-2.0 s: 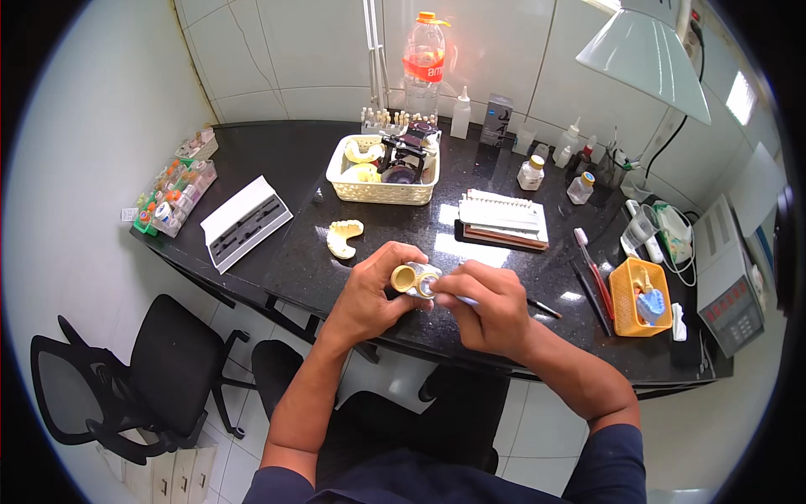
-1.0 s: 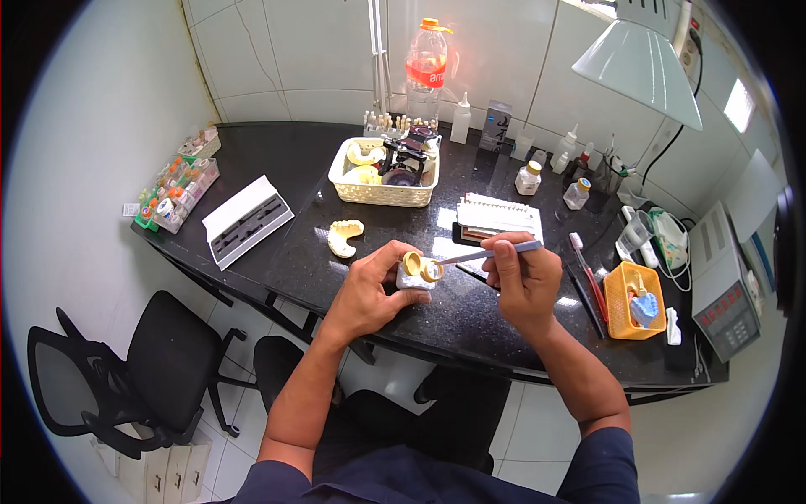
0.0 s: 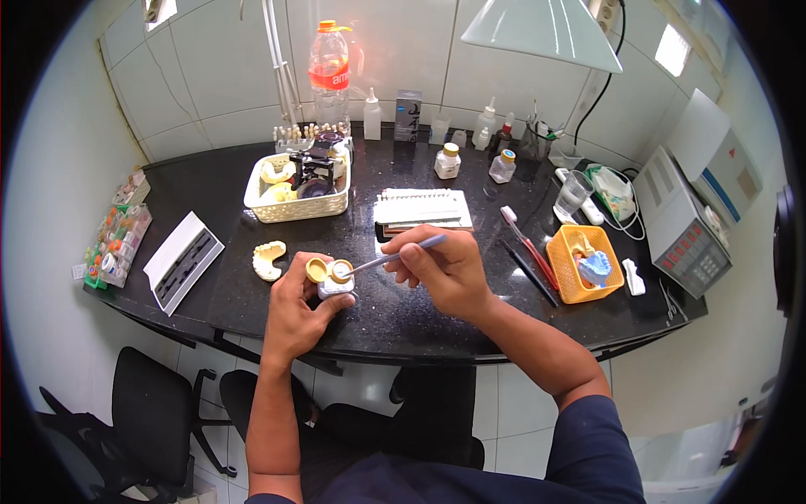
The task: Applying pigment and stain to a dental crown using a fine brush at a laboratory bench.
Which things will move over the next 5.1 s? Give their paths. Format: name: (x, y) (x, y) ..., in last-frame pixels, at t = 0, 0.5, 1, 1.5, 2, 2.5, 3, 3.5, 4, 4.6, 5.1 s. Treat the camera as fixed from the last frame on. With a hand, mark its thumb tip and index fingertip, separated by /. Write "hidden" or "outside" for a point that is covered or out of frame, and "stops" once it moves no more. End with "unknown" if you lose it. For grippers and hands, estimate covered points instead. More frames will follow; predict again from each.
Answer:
small labelled powder jar with gold flip cap: (335, 280) (326, 276) (315, 264) (292, 209) (482, 167) (468, 180) (481, 171) stops
clear, nearly empty powder jar with gold flip cap: (502, 166) (502, 166) (502, 166) (502, 166) (502, 166) (502, 166) (516, 154) (292, 268) (309, 290) (330, 294) (335, 304)
thin blue-handled spatula: (394, 256) (402, 235) (401, 240) (371, 297) (349, 346) (345, 341) (341, 335) (364, 302) (402, 264) (405, 275) (401, 268)
left hand: (349, 299)/(333, 265) (342, 292)/(326, 261) (332, 280)/(299, 227) (305, 208)/(285, 160) (479, 179)/(481, 145) (480, 183)/(480, 146) (518, 151)/(524, 138) (273, 238)/(301, 221) (311, 263)/(313, 244) (337, 278)/(350, 263) (366, 299)/(345, 242)
right hand: (399, 249)/(386, 248) (417, 227)/(396, 232) (426, 217)/(403, 229) (363, 309)/(362, 296) (346, 345)/(344, 329) (350, 340)/(332, 326) (347, 334)/(336, 320) (365, 318)/(351, 305) (393, 268)/(387, 256) (414, 275)/(398, 270) (406, 271)/(392, 267)

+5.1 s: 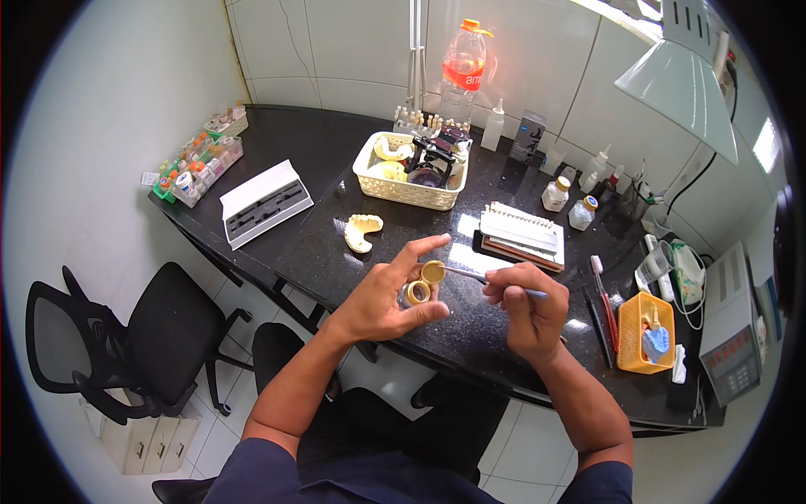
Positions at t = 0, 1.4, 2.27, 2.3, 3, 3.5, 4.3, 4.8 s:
clear, nearly empty powder jar with gold flip cap: (414, 295) (435, 294) (426, 290) (426, 290) (427, 291) (432, 288) (430, 289) (426, 290)
thin blue-handled spatula: (496, 282) (477, 317) (469, 322) (469, 322) (474, 320) (481, 320) (477, 318) (449, 330)
left hand: (449, 300)/(445, 239) (448, 320)/(444, 272) (436, 304)/(430, 264) (437, 306)/(428, 264) (434, 311)/(438, 268) (436, 307)/(446, 265) (444, 310)/(437, 270) (437, 304)/(424, 270)
right hand: (501, 286)/(487, 278) (459, 324)/(457, 309) (457, 324)/(450, 303) (456, 325)/(448, 303) (461, 320)/(454, 304) (458, 323)/(454, 304) (460, 318)/(457, 302) (439, 335)/(441, 316)

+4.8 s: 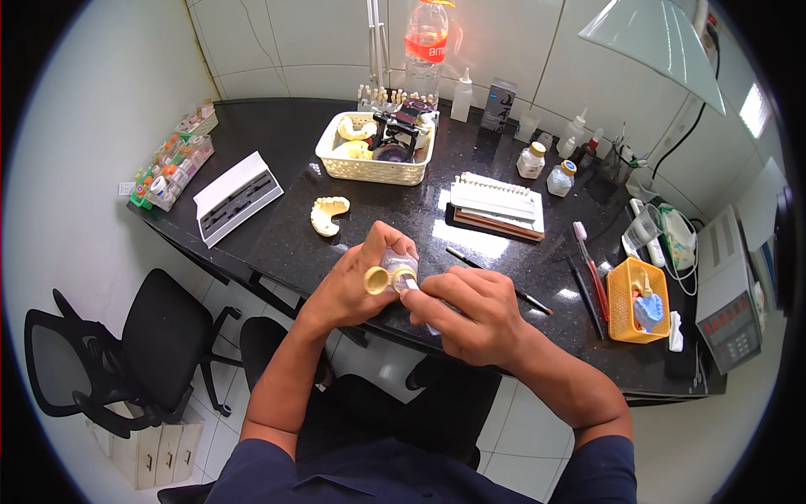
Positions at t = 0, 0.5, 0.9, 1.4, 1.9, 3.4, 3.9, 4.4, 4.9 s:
clear, nearly empty powder jar with gold flip cap: (399, 270) (406, 266) (407, 268) (403, 272) (404, 266) (404, 256) (397, 250) stops
thin blue-handled spatula: (422, 310) (445, 292) (455, 287) (457, 269) (459, 258) (461, 242) (467, 233) stops
left hand: (413, 284)/(395, 249) (410, 288)/(416, 247) (417, 294)/(418, 240) (419, 294)/(407, 248) (424, 295)/(408, 243) (423, 295)/(415, 226) (416, 280)/(404, 225) unknown
right hand: (413, 315)/(412, 296) (433, 290)/(427, 280) (434, 285)/(430, 276) (445, 272)/(437, 268) (446, 260)/(436, 262) (472, 224)/(453, 236) (496, 214)/(477, 222) stops

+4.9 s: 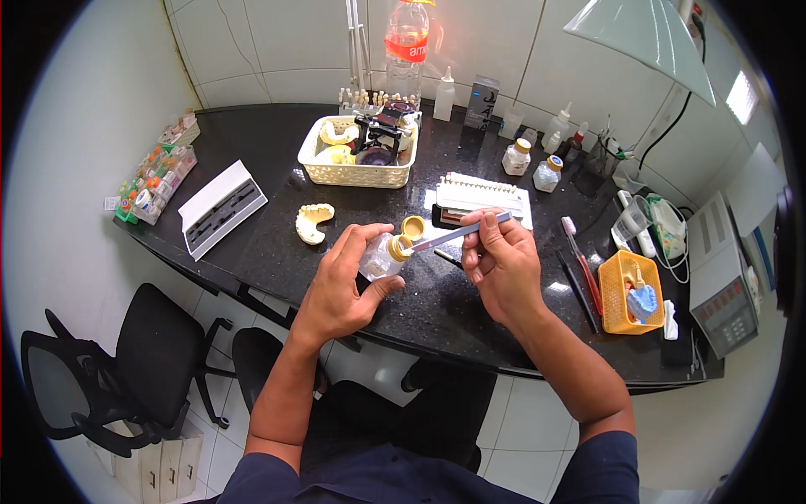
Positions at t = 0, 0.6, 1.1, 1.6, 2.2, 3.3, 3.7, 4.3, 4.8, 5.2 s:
clear, nearly empty powder jar with gold flip cap: (384, 256) (383, 255) (389, 258) (389, 259) (397, 255) (581, 195) (561, 191) stops
thin blue-handled spatula: (460, 233) (461, 241) (455, 241) (480, 227) (501, 247) (637, 195) (618, 185) (594, 221) (560, 264) (521, 307)
left hand: (403, 279)/(390, 229) (399, 279)/(391, 232) (404, 279)/(395, 241) (412, 287)/(393, 230) (423, 279)/(399, 222) (421, 302)/(395, 213) (416, 282)/(401, 226) (385, 270)/(372, 238) (218, 248)/(186, 224) (233, 245)/(204, 215)
right hand: (489, 210)/(464, 219) (473, 239)/(453, 238) (484, 245)/(460, 234) (503, 226)/(476, 224) (483, 243)/(471, 243) (585, 190)/(587, 174) (569, 187)/(570, 176) (494, 279)/(493, 261) (474, 295)/(473, 278) (475, 301)/(474, 283)

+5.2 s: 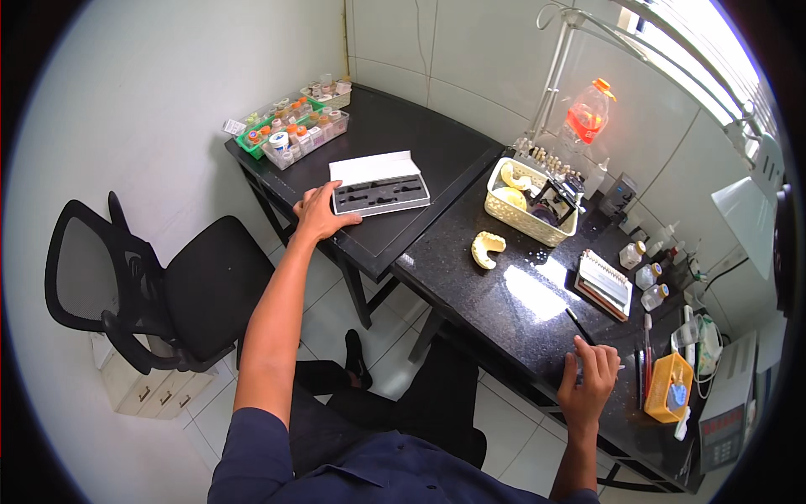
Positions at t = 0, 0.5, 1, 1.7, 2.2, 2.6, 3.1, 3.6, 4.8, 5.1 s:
thin blue-handled spatula: (602, 370) hidden hidden hidden (348, 173) (400, 162) (413, 212) (381, 255) (371, 245) (344, 154)
powder jar with orange flip cap: (304, 137) (304, 137) (304, 137) (304, 137) (304, 137) (304, 137) (304, 137) (305, 136) (261, 104) (254, 111)
black mesh-back office chair: (193, 290) (193, 290) (193, 290) (182, 291) (159, 185) (159, 185) (159, 185) (159, 185) hidden hidden
left hand: (359, 224)/(337, 183) (265, 239)/(251, 230) unknown
right hand: (571, 356)/(577, 341) (589, 349)/(591, 331) (581, 297)/(584, 288) (382, 180)/(371, 164) (287, 217)/(300, 203) (332, 192)/(348, 187) (354, 215)/(370, 215) (333, 246)/(349, 253) (369, 227)/(369, 230) (344, 147)/(341, 141)

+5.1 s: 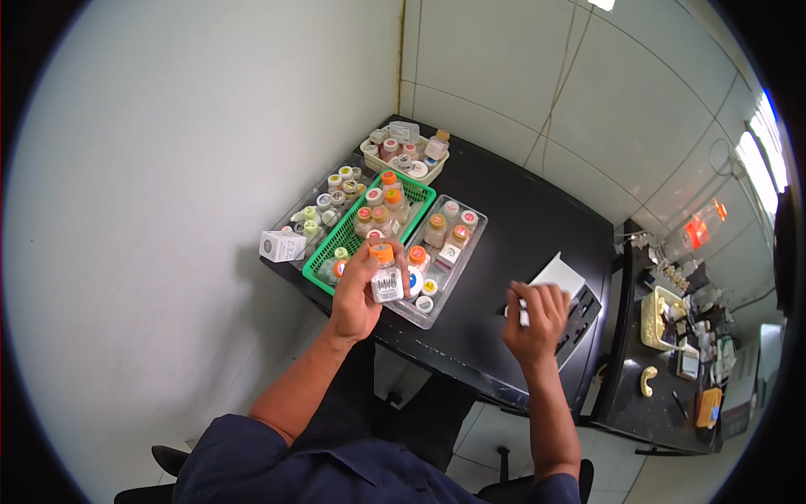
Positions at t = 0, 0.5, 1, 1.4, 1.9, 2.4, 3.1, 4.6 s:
thin blue-handled spatula: (524, 310) (489, 300) (485, 280) (497, 271) (476, 273) (452, 291) (425, 314) (415, 314)
powder jar with orange flip cap: (385, 273) (378, 313) (365, 347) (344, 367) (353, 360) (370, 311) (390, 324) (386, 324)
left hand: (369, 255)/(393, 246) (364, 281)/(393, 303) (371, 342)/(385, 314) (370, 368)/(346, 323) (383, 360)/(358, 325) (388, 320)/(366, 288) (409, 332)/(385, 302) (406, 333)/(378, 305)
right hand: (514, 292)/(515, 289) (478, 286)/(476, 275) (487, 287)/(474, 264) (488, 270)/(482, 258) (482, 275)/(475, 269) (465, 280)/(451, 279) (412, 320)/(408, 315) (406, 321)/(406, 316)

